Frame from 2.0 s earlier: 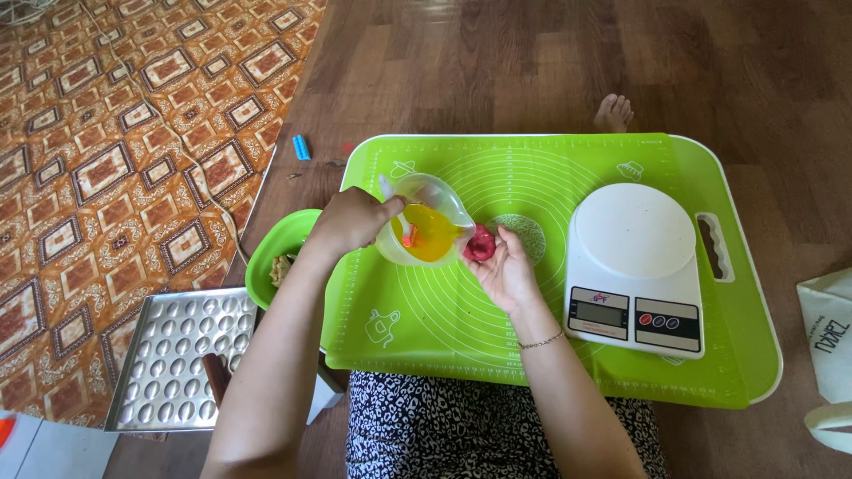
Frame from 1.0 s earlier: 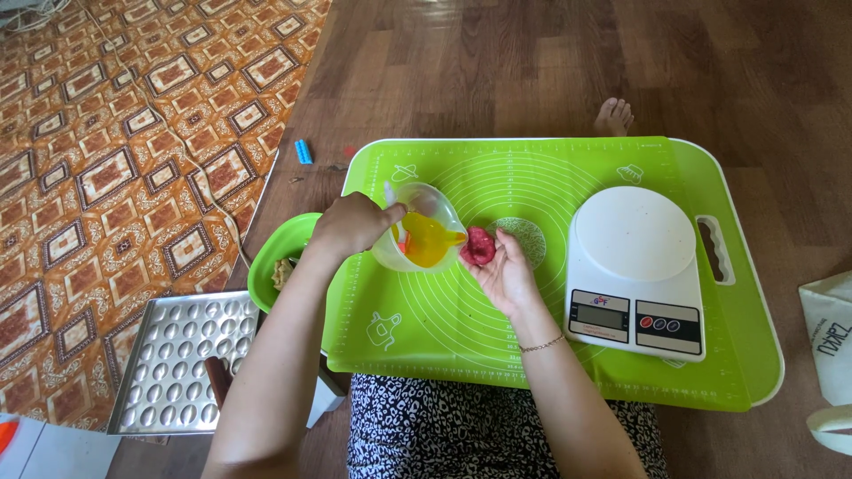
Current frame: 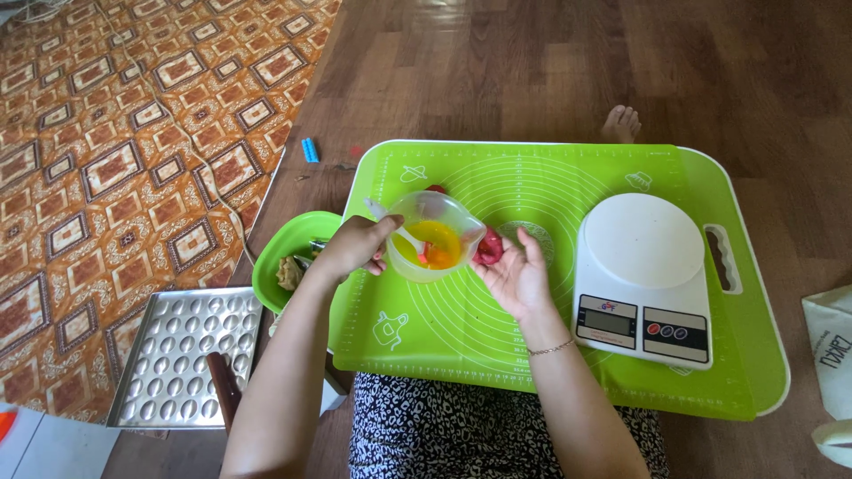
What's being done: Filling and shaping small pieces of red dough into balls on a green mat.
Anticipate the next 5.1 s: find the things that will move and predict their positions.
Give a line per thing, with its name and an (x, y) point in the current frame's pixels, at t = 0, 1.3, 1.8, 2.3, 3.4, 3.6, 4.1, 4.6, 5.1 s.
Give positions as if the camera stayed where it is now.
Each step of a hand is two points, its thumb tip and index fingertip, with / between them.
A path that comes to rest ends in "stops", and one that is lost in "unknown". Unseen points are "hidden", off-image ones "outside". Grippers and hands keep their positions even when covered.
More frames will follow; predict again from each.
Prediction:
clear measuring cup with yellow liquid and brush: (431, 236) (207, 272) (208, 267) (210, 260) stops
dented red dough piece: (489, 246) (456, 249) (460, 253) (465, 248) (464, 243) (463, 246) (463, 245) (466, 250) (469, 247)
left hand: (403, 219)/(387, 251) (187, 282)/(201, 293) (191, 281)/(198, 293) (386, 268)/(394, 248) (466, 255)/(461, 240) (467, 254)/(461, 242) (457, 248)/(453, 238) (457, 255)/(458, 244) (453, 264)/(458, 238)
right hand: (523, 228)/(486, 228) (465, 262)/(462, 228) (470, 267)/(468, 234) (473, 261)/(467, 226) (463, 247)/(462, 228) (465, 245)/(462, 233) (462, 258)/(459, 227) (460, 260)/(465, 233) (479, 255)/(471, 233)

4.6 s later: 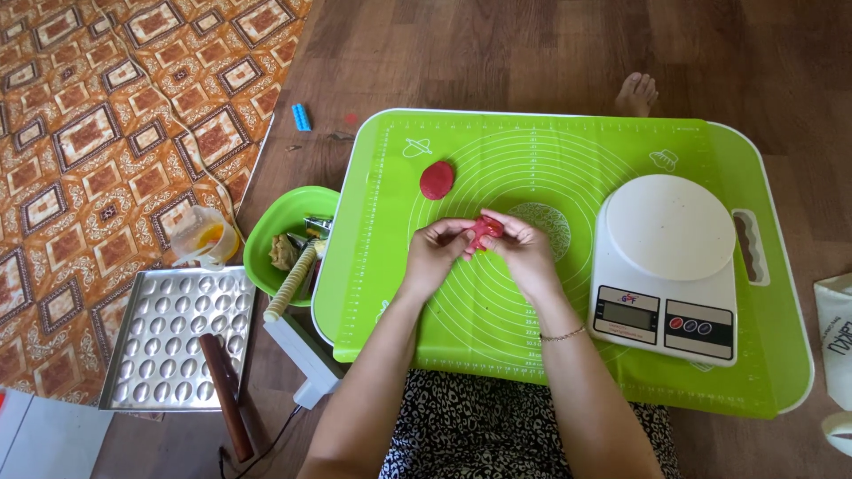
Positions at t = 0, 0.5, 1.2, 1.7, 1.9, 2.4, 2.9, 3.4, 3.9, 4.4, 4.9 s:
dented red dough piece: (483, 232) (488, 228) (474, 237) (489, 237) (489, 234) (478, 238) (498, 233) (484, 235) (491, 232) (478, 247) (496, 250)
left hand: (473, 236)/(474, 225) (470, 246)/(475, 218) (480, 233)/(469, 218) (480, 241)/(482, 228) (482, 245)/(477, 224) (483, 241)/(479, 226) (458, 238)/(459, 202) (485, 249)/(488, 217) (475, 245)/(489, 222) (452, 233)/(463, 216) (446, 230)/(455, 214)
right hand: (478, 243)/(483, 213) (498, 238)/(491, 214) (476, 269)/(474, 220) (503, 242)/(487, 224) (502, 238)/(483, 221) (473, 270)/(475, 213) (506, 234)/(498, 216) (483, 244)/(476, 223) (503, 245)/(490, 213) (481, 275)/(473, 245) (499, 263)/(489, 242)

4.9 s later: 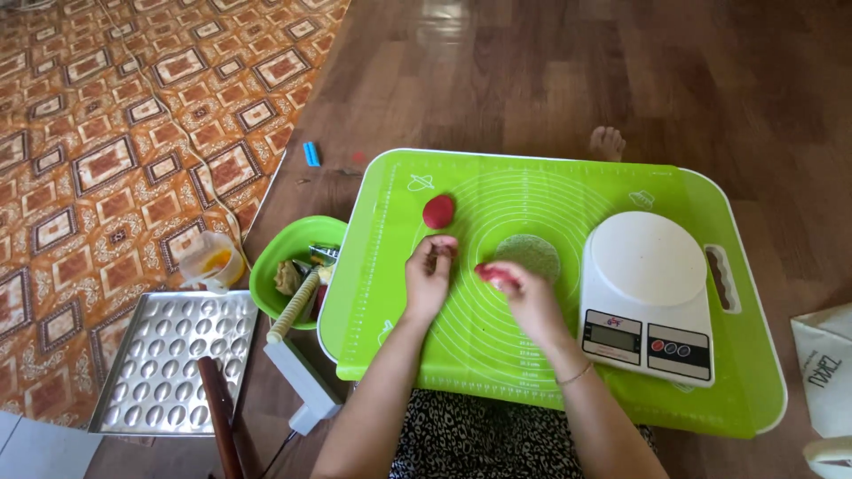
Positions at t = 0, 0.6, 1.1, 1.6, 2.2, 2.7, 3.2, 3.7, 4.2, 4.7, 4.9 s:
dented red dough piece: (493, 273) (487, 253) (498, 253) (473, 251) (492, 259) (474, 261) (493, 258) (479, 260) (494, 255) (491, 254) (482, 255)
left hand: (446, 253)/(456, 239) (489, 266)/(479, 233) (490, 270)/(497, 241) (466, 258)/(470, 241) (496, 275)/(493, 246) (471, 263)/(472, 248) (485, 283)/(495, 254) (478, 265)/(481, 251) (482, 255)/(500, 256) (491, 269)/(482, 240) (484, 262)/(479, 241)
right hand: (496, 285)/(486, 265) (492, 279)/(482, 237) (495, 260)/(500, 241) (492, 276)/(490, 236) (501, 268)/(489, 251) (492, 288)/(483, 248) (490, 273)/(494, 241) (491, 272)/(485, 246) (504, 265)/(497, 240) (497, 268)/(492, 243) (491, 270)/(487, 245)

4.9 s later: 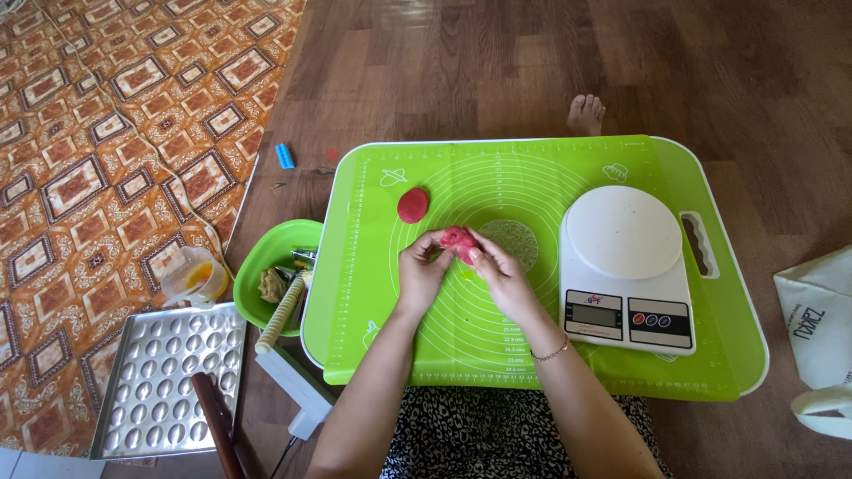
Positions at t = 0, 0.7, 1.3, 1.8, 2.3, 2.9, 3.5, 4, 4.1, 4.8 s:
dented red dough piece: (461, 243) (470, 246) (480, 249) (470, 258) (486, 246) (464, 249) (483, 250) (474, 257) (471, 259) (478, 248)
left hand: (464, 250)/(457, 229) (462, 243)/(469, 237) (471, 260)/(468, 239) (469, 262)/(473, 242) (475, 259)/(481, 236) (459, 253)/(456, 235) (470, 261)/(467, 228) (470, 263)/(472, 238) (467, 262)/(472, 239) (464, 254)/(461, 223)
right hand: (471, 258)/(465, 232) (476, 246)/(468, 233) (483, 250)/(472, 230) (479, 248)/(471, 234) (479, 256)/(474, 228) (466, 273)/(459, 233) (487, 252)/(475, 228) (471, 262)/(463, 232) (471, 266)/(461, 236) (484, 253)/(468, 223)

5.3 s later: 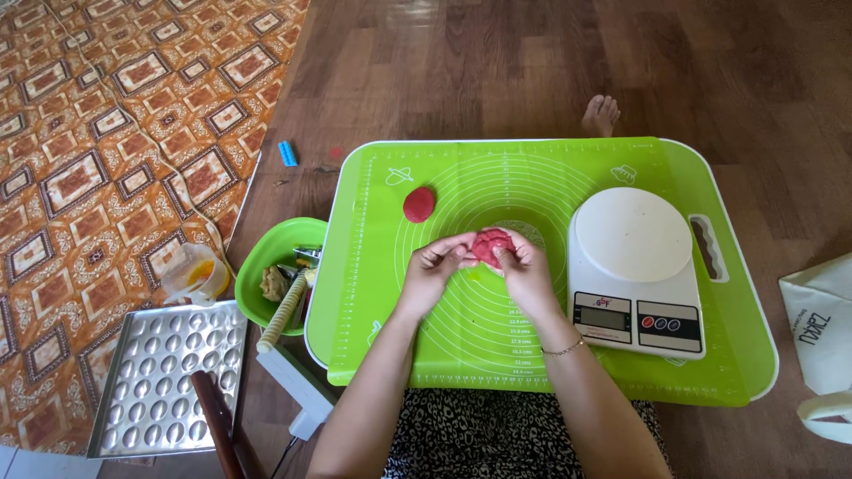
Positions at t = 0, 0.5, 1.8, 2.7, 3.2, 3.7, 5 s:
dented red dough piece: (491, 246) (486, 248) (517, 239) (517, 240) (516, 241) (519, 244) (512, 243)
smooth red dough disc: (419, 204) (419, 204) (483, 240) (485, 280) (481, 229) (495, 293) (464, 246)
left hand: (466, 255)/(473, 235) (473, 261)/(462, 223) (474, 258)/(487, 247) (481, 307)/(487, 289) (480, 245)/(489, 233) (495, 306)/(504, 300) (440, 246)/(450, 233)
right hand: (495, 251)/(487, 231) (476, 262)/(469, 231) (521, 242)/(521, 225) (527, 234)/(523, 226) (524, 234)/(521, 225) (530, 233)/(527, 228) (526, 240)/(521, 219)

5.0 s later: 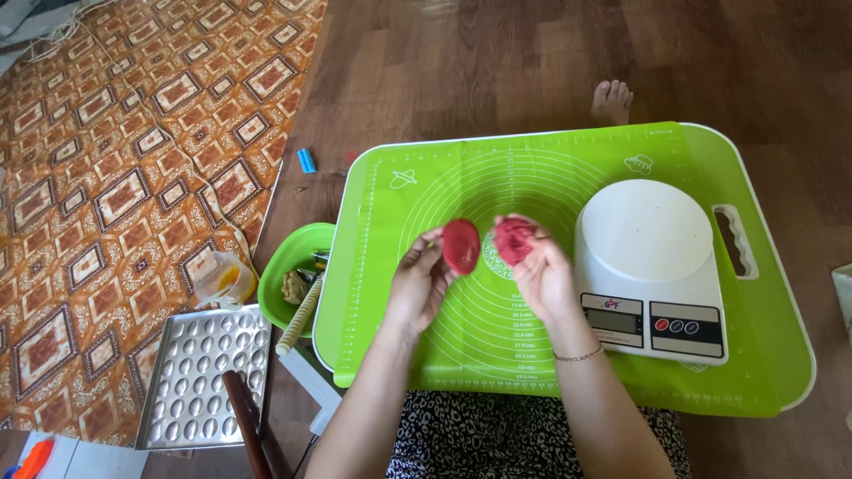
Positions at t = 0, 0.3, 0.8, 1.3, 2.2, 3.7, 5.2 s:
dented red dough piece: (514, 241) (533, 231) (532, 236) (531, 237) (501, 249) (473, 256) (464, 260)
smooth red dough disc: (461, 246) (486, 231) (459, 292) (432, 240) (499, 242) (473, 256) (464, 260)
left hand: (438, 247)/(450, 233) (489, 236)/(498, 227) (449, 278)/(462, 272) (426, 241)/(439, 236) (495, 273)/(496, 238) (479, 270)/(472, 246) (475, 260)/(446, 206)
right hand: (528, 237)/(522, 215) (548, 230)/(540, 209) (546, 232)/(538, 215) (545, 230)/(537, 216) (505, 242)/(495, 226) (485, 255)/(476, 247) (460, 271)/(470, 217)

